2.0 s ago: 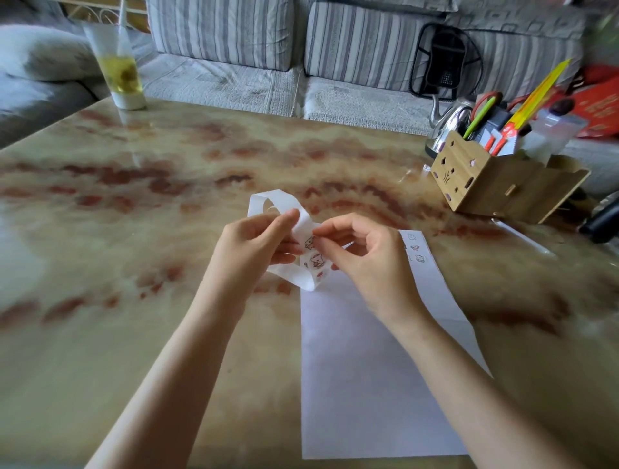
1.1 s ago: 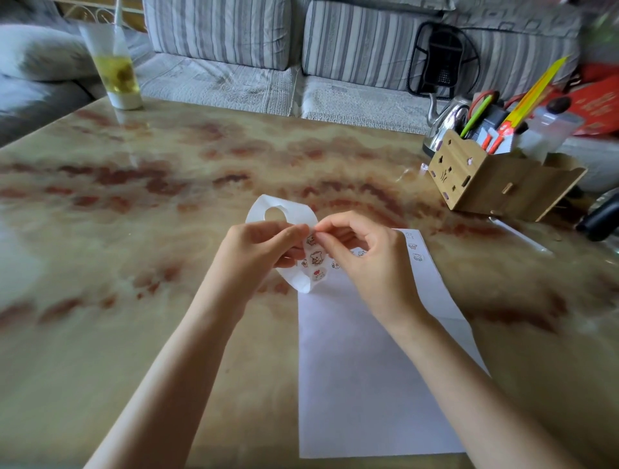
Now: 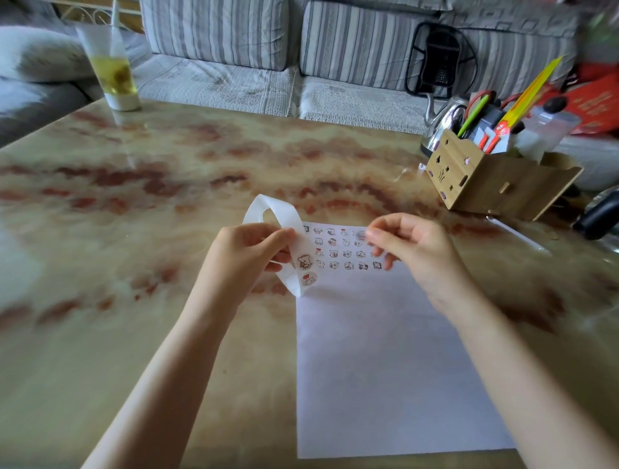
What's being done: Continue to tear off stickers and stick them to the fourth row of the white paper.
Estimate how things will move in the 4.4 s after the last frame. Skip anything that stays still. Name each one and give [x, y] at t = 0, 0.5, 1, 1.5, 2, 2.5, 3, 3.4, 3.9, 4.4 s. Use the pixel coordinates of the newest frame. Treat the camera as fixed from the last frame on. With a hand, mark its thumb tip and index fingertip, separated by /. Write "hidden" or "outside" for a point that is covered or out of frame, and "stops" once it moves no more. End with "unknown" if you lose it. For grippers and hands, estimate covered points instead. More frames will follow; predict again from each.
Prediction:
round cartoon sticker: [361, 235] [395, 259] [391, 263] stops
right hand: [367, 234]/[367, 235] [397, 257]/[398, 257] [393, 260]/[395, 260] [392, 262]/[395, 262] [388, 265]/[392, 264] [389, 265]/[397, 258] [378, 260]/[397, 255] [393, 259]/[397, 255] [409, 248]/[408, 247] [314, 247]/[315, 238]

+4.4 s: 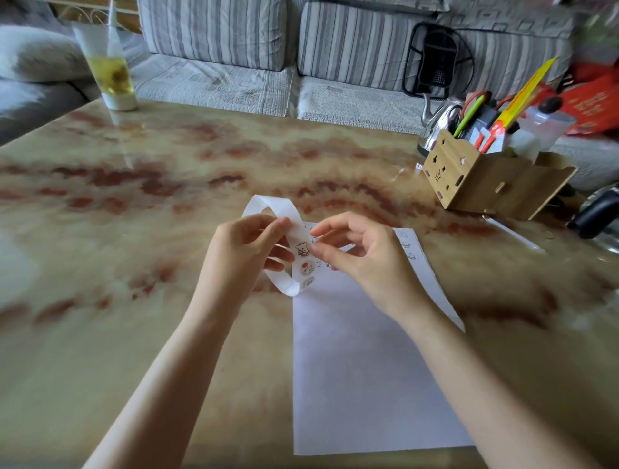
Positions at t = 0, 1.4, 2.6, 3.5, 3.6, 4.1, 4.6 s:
round cartoon sticker: [304, 250] [313, 253] [403, 263] stops
left hand: [283, 220]/[293, 233] [309, 233]/[312, 250] [295, 231]/[301, 247] [290, 232]/[299, 245] stops
right hand: [311, 246]/[312, 237] [314, 247]/[314, 247] [405, 261]/[405, 260] [403, 263]/[406, 262] [402, 263]/[405, 262] [401, 265]/[405, 262] [397, 259]/[407, 255]

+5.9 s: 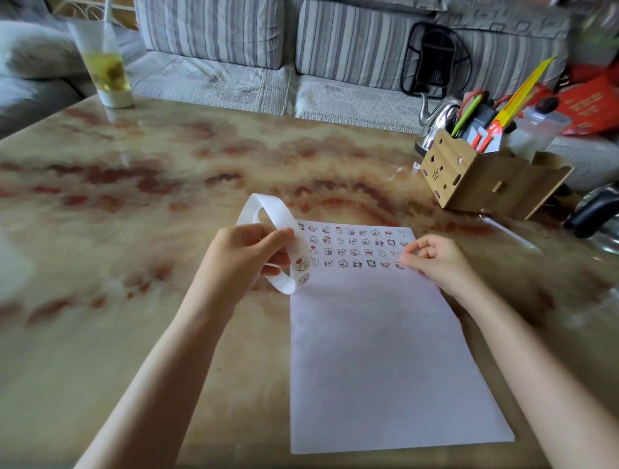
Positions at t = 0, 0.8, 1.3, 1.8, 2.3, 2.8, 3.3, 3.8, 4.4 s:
white sticker backing strip: [283, 221] [288, 218] [296, 218] [297, 218] [295, 219] [293, 220] stops
round cartoon sticker with red heart: [302, 264] [296, 249] [306, 244] [309, 244] [308, 249] [307, 252] [410, 244] [421, 251] [416, 263]
round cartoon sticker: [303, 278] [304, 267] [312, 263] [315, 261] [313, 266] [312, 269] [303, 266] stops
left hand: [287, 230]/[296, 243] [280, 215]/[289, 230] [295, 227]/[304, 239] [295, 228]/[307, 243] [296, 232]/[307, 247] [296, 234]/[305, 248] [285, 231]/[295, 247] stops
right hand: [398, 258]/[406, 255] [301, 244]/[308, 232] [310, 240]/[310, 234] [314, 239]/[311, 235] [311, 244]/[311, 241] [312, 247]/[313, 247] [412, 244]/[412, 244] [425, 249]/[423, 250] [418, 262]/[416, 262]

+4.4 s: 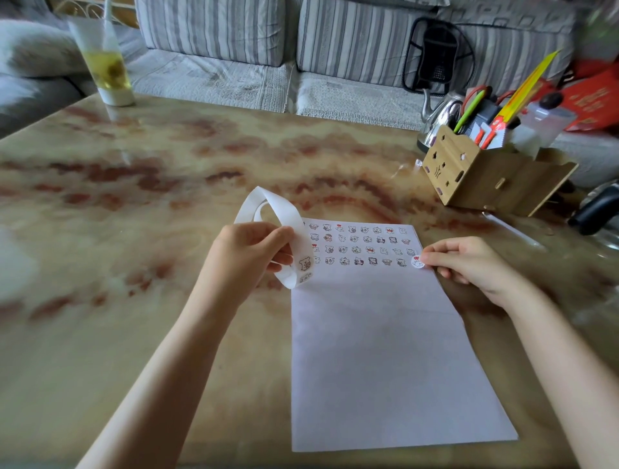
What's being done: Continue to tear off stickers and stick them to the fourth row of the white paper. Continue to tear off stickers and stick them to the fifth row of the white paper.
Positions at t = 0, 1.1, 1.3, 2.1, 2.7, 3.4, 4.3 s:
white sticker backing strip: [290, 219] [289, 231] [288, 231] [288, 231] [289, 231] [290, 226] [293, 219]
round cartoon sticker: [306, 263] [309, 285] [309, 286] [309, 285] [310, 286] [310, 279] [305, 249]
left hand: [285, 229]/[297, 243] [293, 254]/[303, 267] [293, 255]/[303, 266] [293, 254]/[303, 267] [294, 255]/[304, 266] [293, 247]/[304, 258] [301, 233]/[307, 244]
right hand: [420, 259]/[418, 260] [417, 261]/[418, 260] [416, 262]/[417, 261] [411, 264]/[416, 262] [410, 261]/[419, 255] [397, 247]/[397, 250] [309, 242]/[311, 237]

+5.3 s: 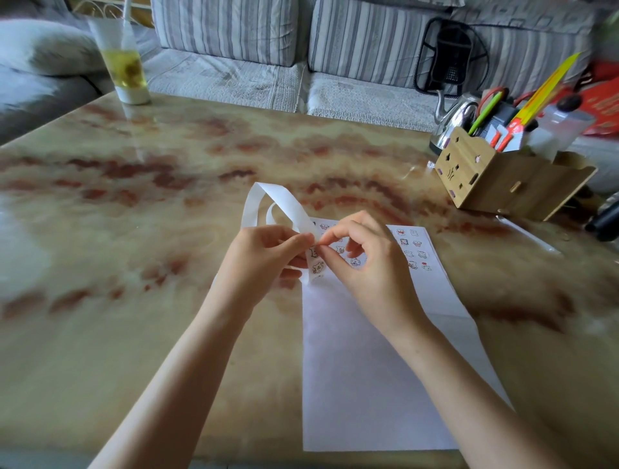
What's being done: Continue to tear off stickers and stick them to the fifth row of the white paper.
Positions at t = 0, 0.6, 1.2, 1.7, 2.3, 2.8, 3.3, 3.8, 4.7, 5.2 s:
white sticker backing strip: [301, 220] [277, 221] [270, 224] [271, 224] [273, 224] [273, 224] [273, 224] [277, 217] [292, 216] [293, 219]
round cartoon sticker: [315, 251] [333, 239] [313, 270] stops
round cartoon sticker: [318, 268] [289, 258] [277, 269] [281, 269] [283, 269] [283, 270] [284, 270] [289, 258] [297, 244] [297, 251]
round cartoon sticker: hidden [292, 275] [280, 285] [284, 285] [287, 286] [287, 286] [288, 285] [292, 276] [302, 262] [298, 269]
left hand: [310, 234]/[314, 248] [279, 228]/[282, 238] [269, 239]/[271, 249] [273, 239]/[275, 251] [275, 238]/[279, 249] [275, 241]/[279, 249] [275, 239]/[280, 249] [278, 228]/[282, 241] [293, 228]/[301, 239] [294, 234]/[301, 245]
right hand: [318, 246]/[320, 245] [338, 234]/[338, 235] [314, 265]/[317, 264] [309, 269]/[314, 270] [310, 269]/[314, 271] [313, 269]/[316, 270] [314, 265]/[324, 260] [324, 237]/[324, 243] [306, 239]/[303, 232] [302, 246]/[305, 248]

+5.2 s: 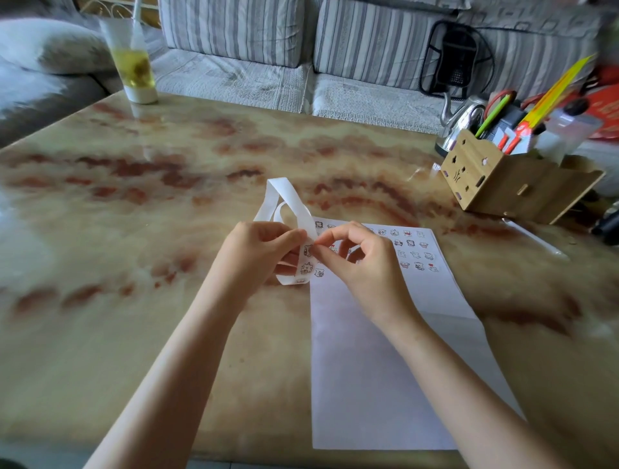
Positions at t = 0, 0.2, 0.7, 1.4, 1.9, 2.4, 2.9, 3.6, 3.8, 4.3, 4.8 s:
round cartoon sticker: [308, 250] [312, 246] [340, 269] [335, 271] stops
round cartoon sticker: [307, 268] [307, 261] [304, 266] [303, 265] [304, 265] [304, 265] [307, 258] [314, 248] [317, 245] [320, 250] [326, 247]
left hand: [303, 234]/[310, 245] [297, 230]/[305, 243] [290, 229]/[299, 242] [290, 232]/[299, 243] [291, 232]/[300, 242] [291, 231]/[300, 244] [291, 224]/[300, 237] [296, 213]/[307, 227] [302, 207]/[316, 233] [316, 232]/[321, 243] [311, 232]/[317, 244]
right hand: [311, 246]/[315, 248] [317, 241]/[321, 244] [340, 267]/[343, 264] [334, 268]/[338, 271] [334, 270]/[339, 271] [340, 264]/[348, 260] [347, 242]/[345, 251] [315, 243]/[321, 236] [320, 240]/[324, 233] [322, 245]/[323, 243] [331, 242]/[335, 248]

